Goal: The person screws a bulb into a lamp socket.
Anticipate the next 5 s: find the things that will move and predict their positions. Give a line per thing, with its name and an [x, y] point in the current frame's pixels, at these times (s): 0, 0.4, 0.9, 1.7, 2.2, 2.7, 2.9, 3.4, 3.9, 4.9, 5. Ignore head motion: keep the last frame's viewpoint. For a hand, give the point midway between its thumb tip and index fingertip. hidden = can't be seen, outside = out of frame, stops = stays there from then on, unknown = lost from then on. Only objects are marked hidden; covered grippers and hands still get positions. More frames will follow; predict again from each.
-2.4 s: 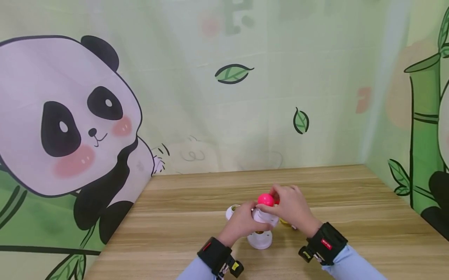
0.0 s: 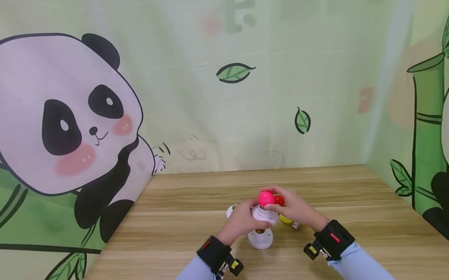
pink light bulb: [266, 199] [268, 200] [266, 200] [268, 199] [266, 200] [269, 199] [268, 199] [267, 199] [267, 199] [260, 199] [256, 195]
white lamp socket: [265, 215] [267, 216] [266, 216] [268, 217] [266, 216] [268, 217] [267, 217] [266, 216] [266, 216] [260, 212] [256, 208]
left hand: [263, 209] [264, 210] [264, 208] [265, 209] [264, 208] [265, 210] [264, 210] [264, 209] [263, 209] [257, 205] [254, 201]
right hand: [257, 194] [258, 197] [256, 192] [256, 195] [256, 193] [257, 196] [257, 196] [256, 195] [254, 195] [291, 200] [290, 200]

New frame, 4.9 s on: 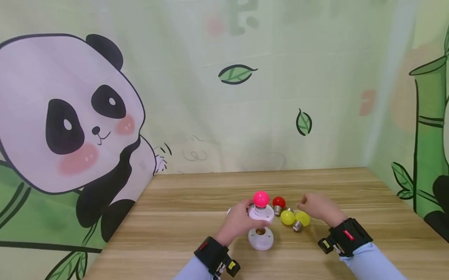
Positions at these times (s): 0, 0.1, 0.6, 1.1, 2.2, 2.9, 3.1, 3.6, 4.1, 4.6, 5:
pink light bulb: [261, 200] [257, 196] [205, 177] [193, 197] stops
white lamp socket: [261, 213] [257, 209] [208, 186] [198, 205] stops
white lamp socket: [229, 212] [229, 212] [229, 212] [229, 212] [229, 212] [229, 212] [229, 212] [244, 212] [243, 190] [250, 209] [248, 209]
left hand: [258, 206] [255, 202] [209, 182] [197, 202] [237, 190] [240, 201] [237, 203] [235, 216] [236, 193] [242, 210] [242, 209]
right hand: [292, 201] [291, 201] [288, 201] [285, 198] [281, 198] [278, 202] [279, 202] [280, 201] [279, 201] [279, 202] [288, 197]

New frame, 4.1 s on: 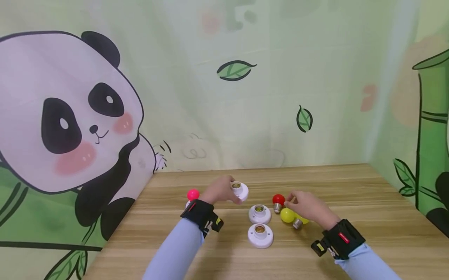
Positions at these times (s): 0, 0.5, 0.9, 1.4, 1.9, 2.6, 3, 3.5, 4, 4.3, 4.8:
white lamp socket: [239, 191] [246, 211] [245, 210] [246, 213] [249, 211] [259, 210] [260, 210] stops
yellow light bulb: [301, 221] [301, 221] [301, 221] [300, 217] [298, 203] [254, 190] [255, 193] [256, 194] [257, 196] stops
left hand: [236, 191] [242, 208] [241, 207] [242, 210] [245, 208] [257, 205] stops
right hand: [279, 199] [279, 200] [288, 195] [291, 209] [289, 198] [248, 187] [249, 190] stops

